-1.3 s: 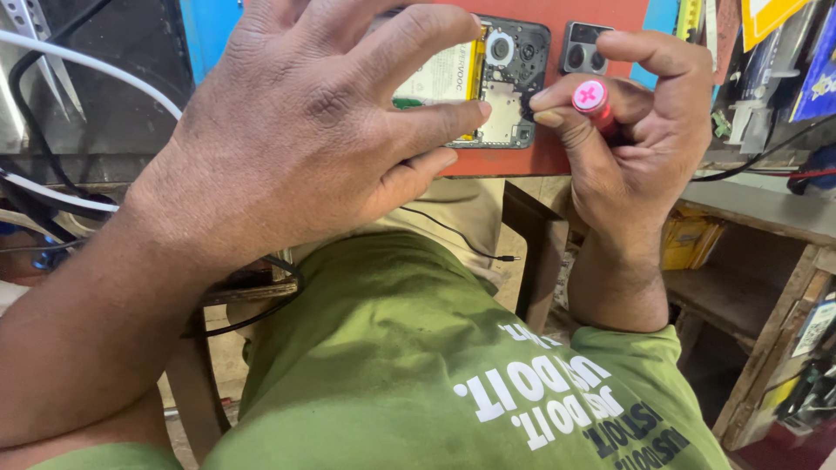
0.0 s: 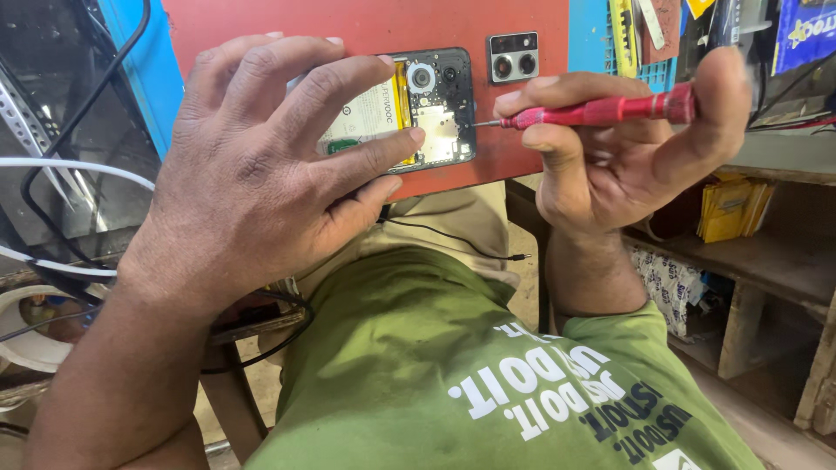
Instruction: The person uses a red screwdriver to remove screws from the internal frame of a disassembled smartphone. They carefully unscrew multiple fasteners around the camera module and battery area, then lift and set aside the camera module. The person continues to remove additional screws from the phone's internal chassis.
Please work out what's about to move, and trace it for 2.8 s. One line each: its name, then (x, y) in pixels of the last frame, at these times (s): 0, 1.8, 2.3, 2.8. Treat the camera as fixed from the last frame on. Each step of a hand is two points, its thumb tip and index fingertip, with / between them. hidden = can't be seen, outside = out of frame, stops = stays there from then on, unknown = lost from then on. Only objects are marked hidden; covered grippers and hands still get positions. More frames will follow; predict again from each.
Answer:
red screwdriver: (594, 112) (538, 187) (581, 223) (614, 78)
left hand: (391, 184)/(409, 146) (517, 461)/(543, 414) outside (428, 264)/(413, 143)
right hand: (538, 125)/(715, 76) (484, 182)/(572, 151) (542, 226)/(630, 216) (641, 87)/(659, 78)

